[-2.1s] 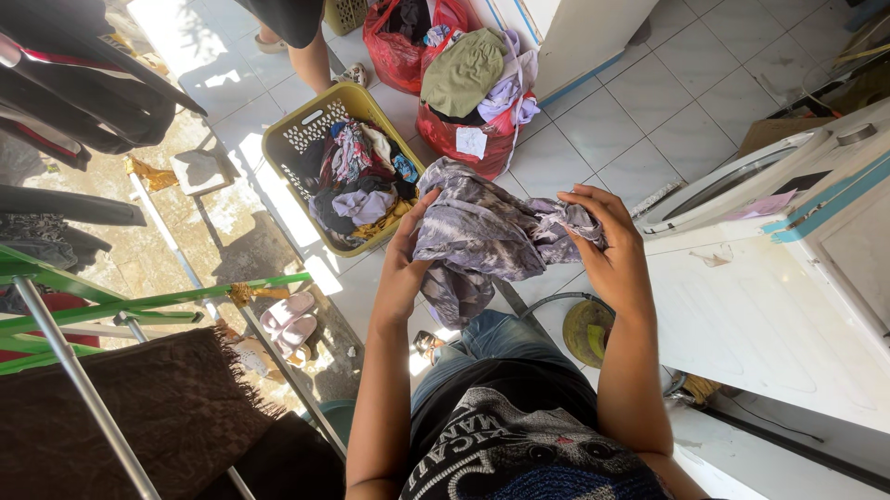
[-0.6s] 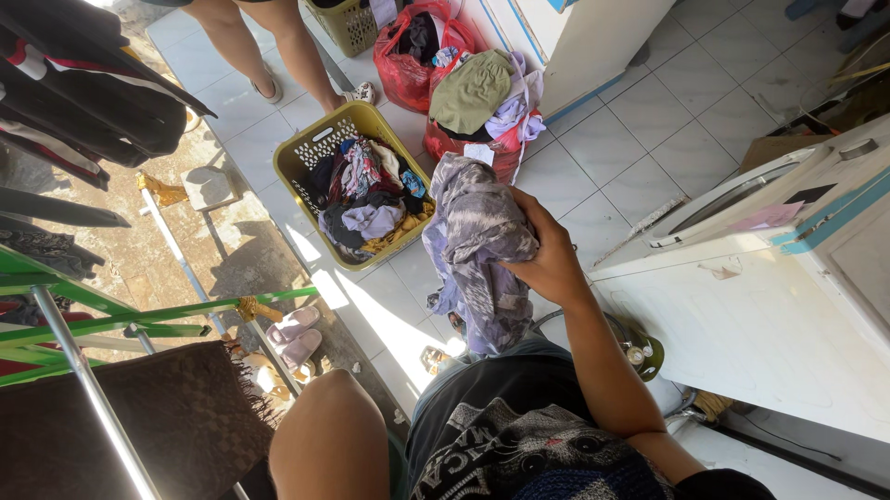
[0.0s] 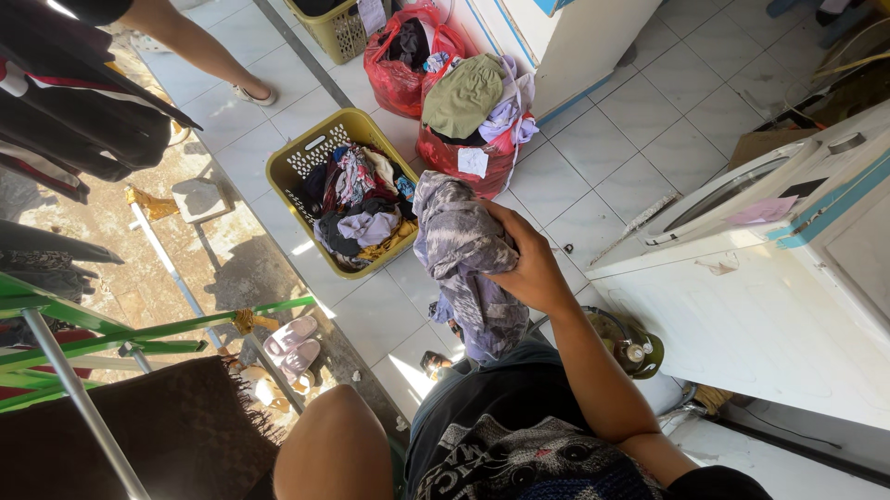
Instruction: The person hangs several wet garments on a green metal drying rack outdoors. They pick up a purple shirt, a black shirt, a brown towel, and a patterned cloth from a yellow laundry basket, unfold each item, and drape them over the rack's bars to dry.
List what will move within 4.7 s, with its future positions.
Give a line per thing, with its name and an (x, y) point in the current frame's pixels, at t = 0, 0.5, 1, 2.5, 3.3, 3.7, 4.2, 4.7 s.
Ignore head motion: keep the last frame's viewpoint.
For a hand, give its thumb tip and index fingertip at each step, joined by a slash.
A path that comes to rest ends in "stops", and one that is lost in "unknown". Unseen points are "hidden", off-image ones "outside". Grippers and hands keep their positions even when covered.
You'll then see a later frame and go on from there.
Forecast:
purple patterned fringed cloth: (466, 261) (436, 179) (479, 67) (430, 6) (417, 8) outside outside outside
left hand: (357, 411)/(349, 410) (388, 249)/(368, 228) (456, 74)/(450, 50) outside outside outside outside (146, 9)/outside
right hand: (474, 269)/(479, 201) (446, 193)/(453, 128) (482, 93)/(517, 32) outside outside outside outside outside

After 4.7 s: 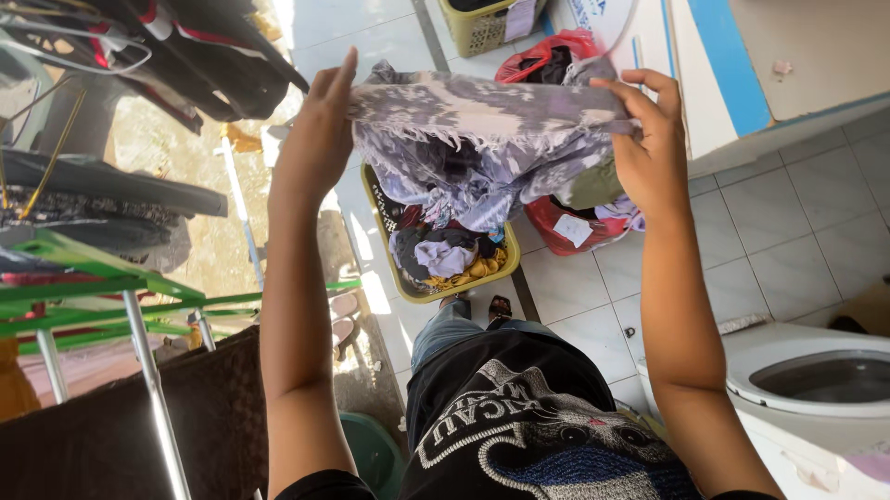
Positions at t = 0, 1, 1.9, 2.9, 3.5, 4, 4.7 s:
purple patterned fringed cloth: (480, 139) (489, 212) (470, 212) (424, 157) (404, 176) (459, 223) (458, 190)
left hand: (337, 118)/(359, 50) (347, 243)/(352, 190) (380, 214)/(408, 196) (374, 160)/(404, 149) (325, 199)/(335, 190) (359, 261)/(351, 249) (294, 234)/(311, 210)
right hand: (620, 128)/(605, 89) (627, 186)/(631, 177) (653, 188)/(649, 181) (452, 208)/(466, 180) (493, 209)/(492, 199) (532, 216)/(520, 201) (627, 112)/(634, 106)

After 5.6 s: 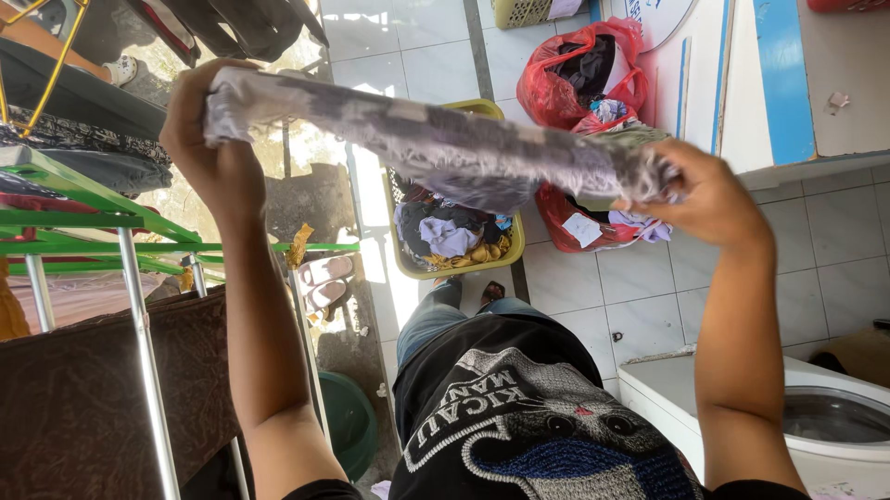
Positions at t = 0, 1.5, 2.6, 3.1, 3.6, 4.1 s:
purple patterned fringed cloth: (452, 146) (503, 85) (463, 46) (463, 212) (445, 117) (364, 284)
left hand: (245, 94)/(258, 61) (314, 112)/(297, 82) outside (354, 266)/(358, 269) (283, 158)/(269, 114) (276, 383)/(232, 341)
right hand: (633, 211)/(636, 165) (695, 60)/(694, 35) (696, 4)/outside (571, 256)/(577, 250) (619, 89)/(625, 66) (439, 252)/(402, 195)

